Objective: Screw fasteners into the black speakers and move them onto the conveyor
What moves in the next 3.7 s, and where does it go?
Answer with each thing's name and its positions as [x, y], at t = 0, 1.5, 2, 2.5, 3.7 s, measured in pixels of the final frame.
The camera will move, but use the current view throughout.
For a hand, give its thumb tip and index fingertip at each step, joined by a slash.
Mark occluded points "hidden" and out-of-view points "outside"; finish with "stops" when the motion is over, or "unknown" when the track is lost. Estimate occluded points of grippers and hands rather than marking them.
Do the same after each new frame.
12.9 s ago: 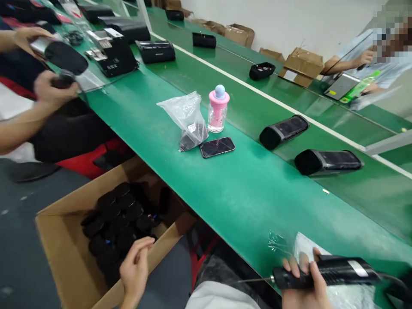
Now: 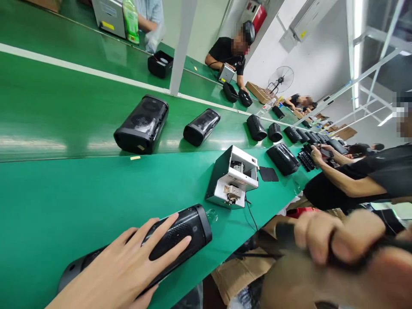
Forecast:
black electric screwdriver: [348, 249] hidden hidden [348, 287] hidden
black speaker: [142, 255] [157, 247] [157, 251] [153, 247] [161, 247]
left hand: [137, 277]/[189, 243] [164, 264]/[193, 231] [174, 282]/[194, 236] [169, 250]/[186, 228] [168, 244]/[186, 231]

